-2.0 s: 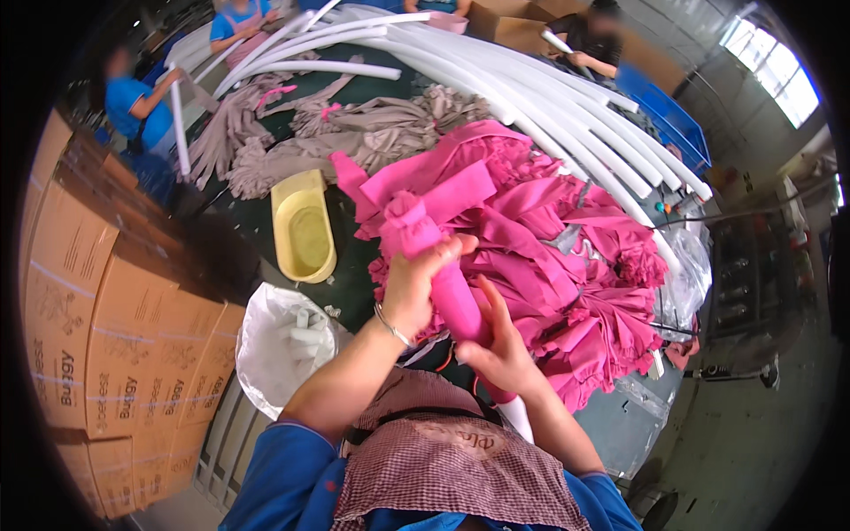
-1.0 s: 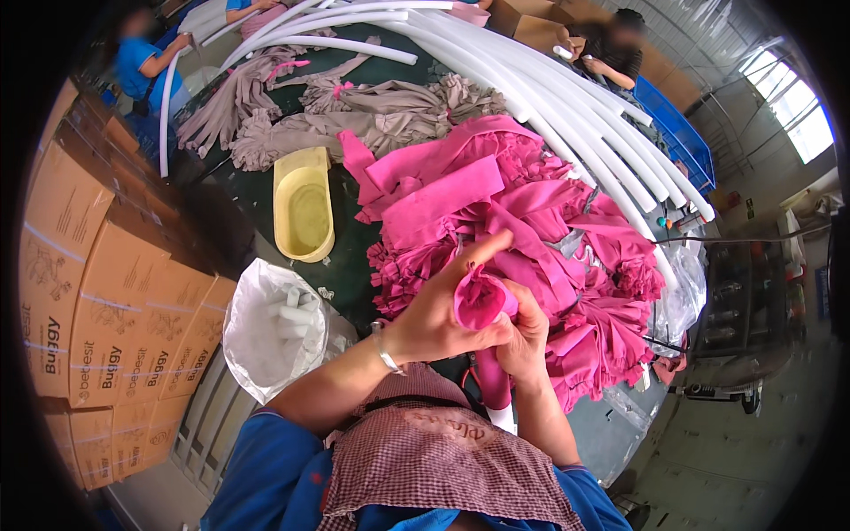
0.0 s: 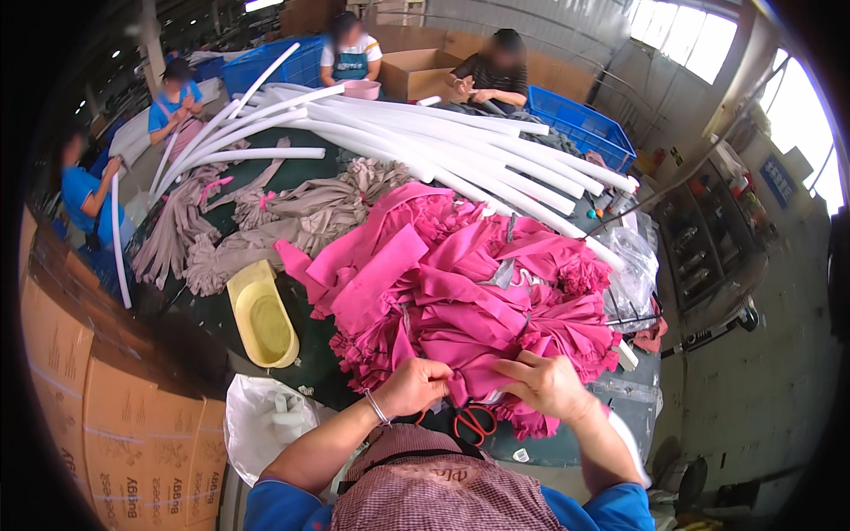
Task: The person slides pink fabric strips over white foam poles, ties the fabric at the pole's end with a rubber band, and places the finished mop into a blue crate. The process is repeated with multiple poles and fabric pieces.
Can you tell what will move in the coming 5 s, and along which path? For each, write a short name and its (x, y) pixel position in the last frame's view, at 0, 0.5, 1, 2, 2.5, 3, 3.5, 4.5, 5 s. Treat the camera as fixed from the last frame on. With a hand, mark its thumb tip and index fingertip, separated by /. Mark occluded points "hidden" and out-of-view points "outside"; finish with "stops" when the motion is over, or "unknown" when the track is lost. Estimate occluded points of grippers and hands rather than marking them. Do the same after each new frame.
pink fabric sleeve: (498, 381) (560, 417) (554, 407) (418, 375) (426, 398) (408, 315) (408, 330) (369, 379) (403, 417)
white foam pole: (624, 438) (639, 415) (639, 413) (465, 476) (470, 513) (461, 472) (456, 472) (556, 440) (538, 384)
left hand: (453, 391)/(453, 392) (517, 416)/(512, 427) (492, 417)/(478, 429) (395, 305)/(392, 310) (397, 302)/(392, 304) (445, 367)/(439, 359) (424, 303)/(417, 305) (427, 435)/(462, 390) (458, 426)/(461, 393)
right hand: (503, 388)/(499, 365) (531, 420)/(542, 407) (577, 398)/(588, 390) (422, 419)/(424, 418) (436, 468)/(441, 465) (425, 427)/(431, 417) (417, 416)/(419, 421) (462, 422)/(470, 404) (468, 427)/(475, 413)

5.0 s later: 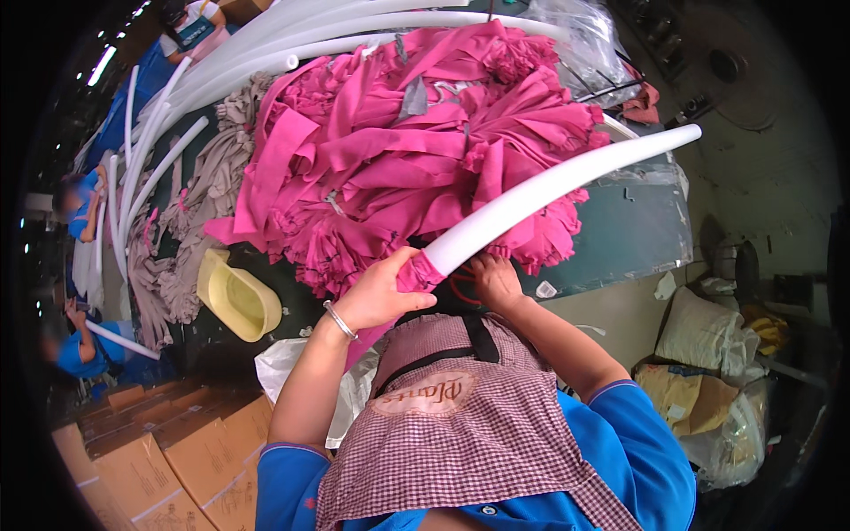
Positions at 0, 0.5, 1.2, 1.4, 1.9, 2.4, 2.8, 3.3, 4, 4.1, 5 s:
pink fabric sleeve: (372, 323) (352, 315) (369, 329) (372, 344) (373, 312) (344, 348) (337, 329) (408, 261) (379, 284) (373, 283) (341, 304)
white foam pole: (511, 208) (494, 127) (498, 144) (488, 144) (483, 109) (574, 142) (446, 282) (535, 218) (553, 223) (554, 221) (559, 213)
red-handled scissors: (467, 283) (503, 287) (470, 287) (477, 297) (469, 276) stops
left hand: (435, 303)/(426, 259) (398, 225)/(408, 221) (419, 260)/(427, 252) (420, 261)/(431, 255) (413, 246)/(414, 240) (389, 269)/(393, 239) (320, 230)/(329, 227) (445, 260)/(434, 245) (396, 301)/(375, 271) (403, 291)/(378, 255) (373, 295)/(346, 274)
right hand: (476, 280)/(477, 261) (490, 306)/(498, 277) (444, 300)/(465, 285) (454, 304)/(479, 293) (472, 286)/(470, 265) (419, 245)/(409, 223) (392, 200)/(357, 266) (420, 164)/(417, 169) (438, 165)/(432, 176) (410, 201)/(406, 207) (363, 269)/(370, 253)

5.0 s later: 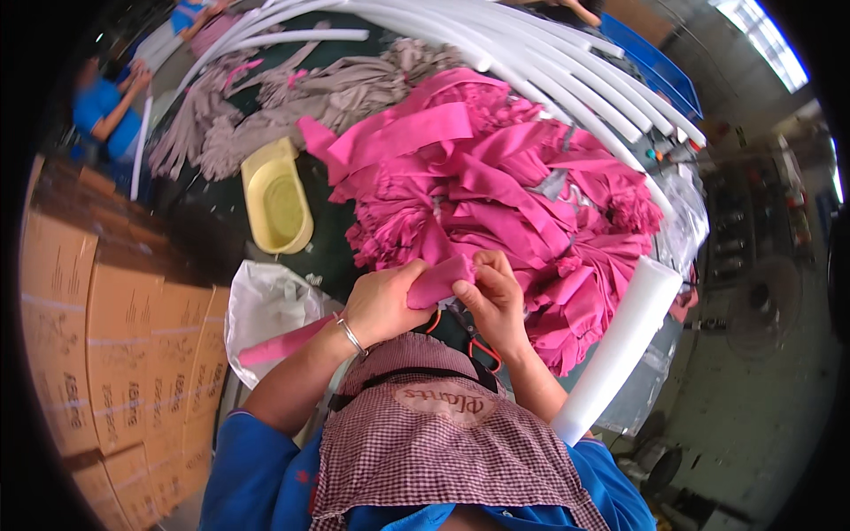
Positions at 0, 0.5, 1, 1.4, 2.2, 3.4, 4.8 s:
pink fabric sleeve: (405, 295) (279, 387) (242, 486) hidden hidden hidden hidden
white foam pole: (618, 352) (501, 218) (374, 217) (460, 251) (628, 379) (554, 317) (578, 325)
pink fabric sleeve: (418, 130) (418, 130) (418, 130) (423, 129) (433, 128) (430, 157) (426, 202)
left hand: (433, 307)/(426, 275) (334, 347)/(322, 332) (248, 414)/(233, 410) (332, 468)/(305, 454) (428, 160)/(414, 100) (428, 103)/(444, 104) (413, 263)/(420, 258)
right hand: (453, 286)/(464, 278) (364, 299)/(363, 293) (320, 347)/(310, 343) (353, 364)/(345, 357) (465, 345)/(469, 332) (458, 218)/(492, 182) (437, 268)/(440, 261)

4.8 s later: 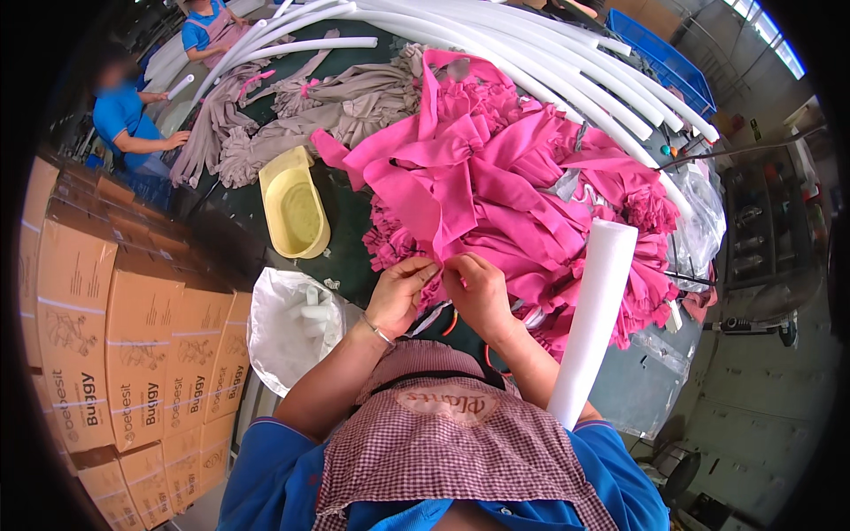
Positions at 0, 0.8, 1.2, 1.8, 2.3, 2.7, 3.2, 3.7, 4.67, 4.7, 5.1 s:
white foam pole: (591, 325) (593, 327) (587, 328) (581, 326) (584, 317) (568, 306) (581, 318) (519, 349) (504, 354) (502, 354) (494, 347)
left hand: (426, 266)/(433, 261) (438, 267)/(431, 265) (450, 265)/(444, 248) (432, 252)/(428, 248) (466, 278)/(472, 271) (445, 249)/(448, 240) (457, 251)/(461, 244) (440, 237)/(439, 230) (458, 246)/(455, 243) (459, 245)/(457, 244) (457, 223)/(456, 224)
right hand: (449, 270)/(451, 264) (455, 263)/(457, 264) (465, 267)/(469, 261) (443, 282)/(446, 281) (466, 258)/(476, 264) (460, 253)/(465, 243) (479, 251)/(481, 245) (481, 297)/(495, 235) (463, 267)/(473, 242) (462, 265)/(472, 241) (449, 268)/(455, 245)

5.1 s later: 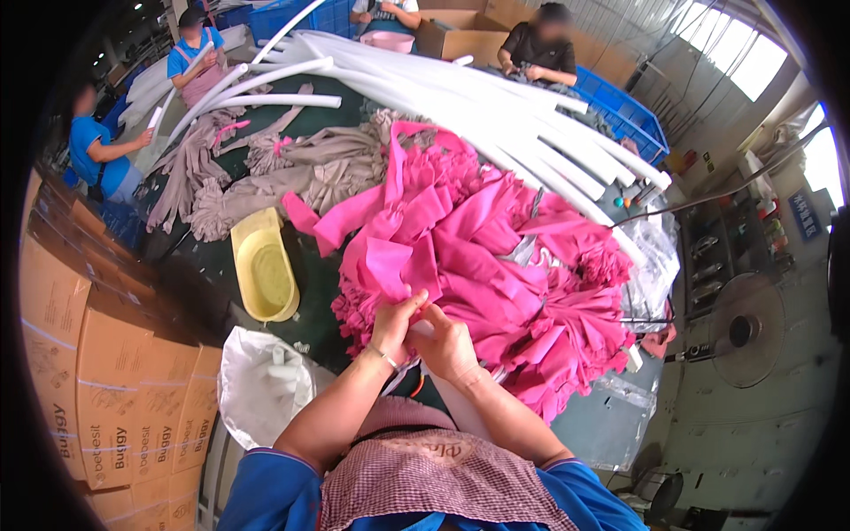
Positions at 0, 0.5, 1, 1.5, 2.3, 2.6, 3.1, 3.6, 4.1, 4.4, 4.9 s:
white foam pole: (462, 405) (468, 411) (450, 414) (466, 444) (464, 425) (465, 442) (466, 437) (483, 412) (482, 414) (461, 402) (455, 401)
pink fabric sleeve: (409, 265) (408, 275) (388, 265) (407, 306) (301, 254) (366, 293) (395, 302) (394, 252) (398, 263) (387, 276) (372, 294)
left hand: (422, 293)/(421, 293) (426, 300)/(434, 307) (409, 274)/(413, 286) (438, 337)/(443, 337) (306, 244)/(320, 226) (377, 282)/(387, 291) (408, 288)/(411, 279) (422, 262)/(425, 245) (411, 260)/(419, 243) (377, 217)/(374, 220) (337, 202)/(323, 218)
right hand: (416, 335)/(421, 313) (432, 378)/(442, 353) (411, 377)/(425, 353) (429, 405)/(450, 389) (383, 357)/(397, 303) (411, 376)/(426, 343) (414, 376)/(431, 355) (420, 328)/(439, 293) (419, 335)/(436, 296) (398, 344)/(403, 328) (416, 407)/(412, 377)

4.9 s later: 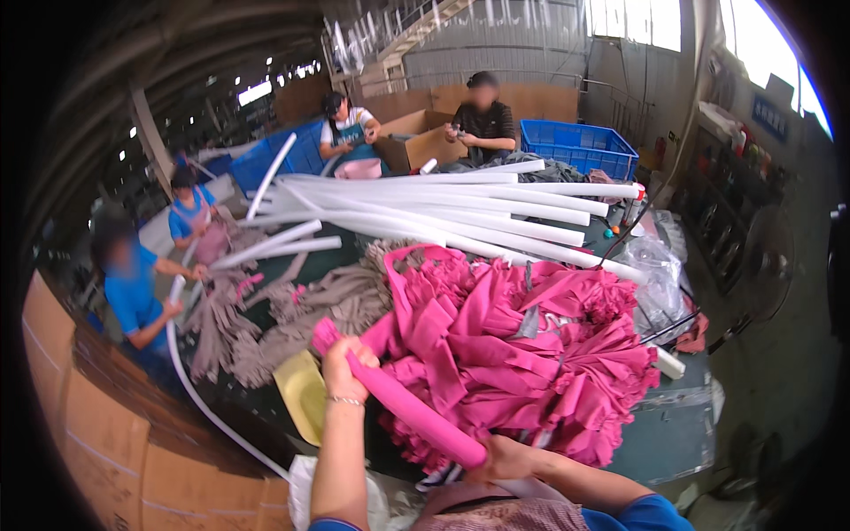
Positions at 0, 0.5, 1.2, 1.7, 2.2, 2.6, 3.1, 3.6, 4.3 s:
white foam pole: (498, 467) (476, 464) (508, 487) (519, 485) (539, 486) (550, 480) (624, 455) (686, 423) (668, 371)
pink fabric sleeve: (402, 402) (418, 404) (470, 426) (482, 426) (473, 416) (472, 411) (470, 416) (525, 428) (582, 403)
left hand: (354, 338)/(347, 353) (430, 395)/(431, 384) (487, 427)/(481, 388) (443, 449)/(425, 395) (441, 416)/(437, 411) (436, 413)/(433, 403) (437, 412)/(437, 410) (470, 444)/(471, 440) (546, 418)/(538, 431)
right hand: (467, 482)/(457, 459) (426, 450)/(437, 411) (462, 443)/(452, 405) (479, 415)/(473, 397) (474, 415)/(469, 401) (478, 418)/(476, 401) (481, 425)/(479, 402) (523, 441)/(512, 420) (567, 408)/(569, 396)

